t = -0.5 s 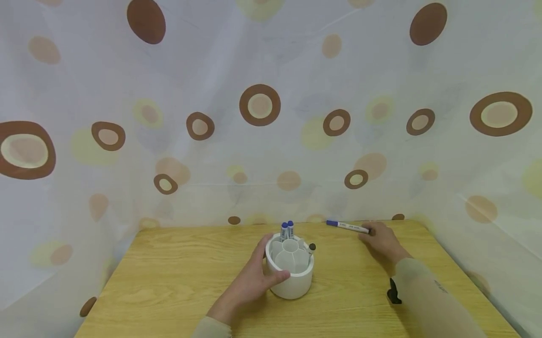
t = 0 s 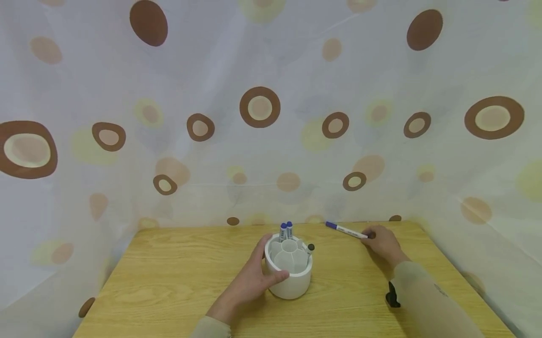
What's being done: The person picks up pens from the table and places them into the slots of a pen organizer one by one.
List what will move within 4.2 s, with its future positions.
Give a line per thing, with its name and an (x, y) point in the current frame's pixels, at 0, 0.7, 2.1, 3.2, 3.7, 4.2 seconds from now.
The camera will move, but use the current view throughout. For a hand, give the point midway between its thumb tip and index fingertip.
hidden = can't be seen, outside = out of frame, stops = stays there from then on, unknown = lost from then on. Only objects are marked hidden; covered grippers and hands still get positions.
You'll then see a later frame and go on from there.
white marker with blue cap: (350, 231) (356, 231) (349, 245) (332, 257) (323, 254) (317, 258)
right hand: (365, 235) (370, 232) (365, 235) (349, 244) (339, 244) (331, 248)

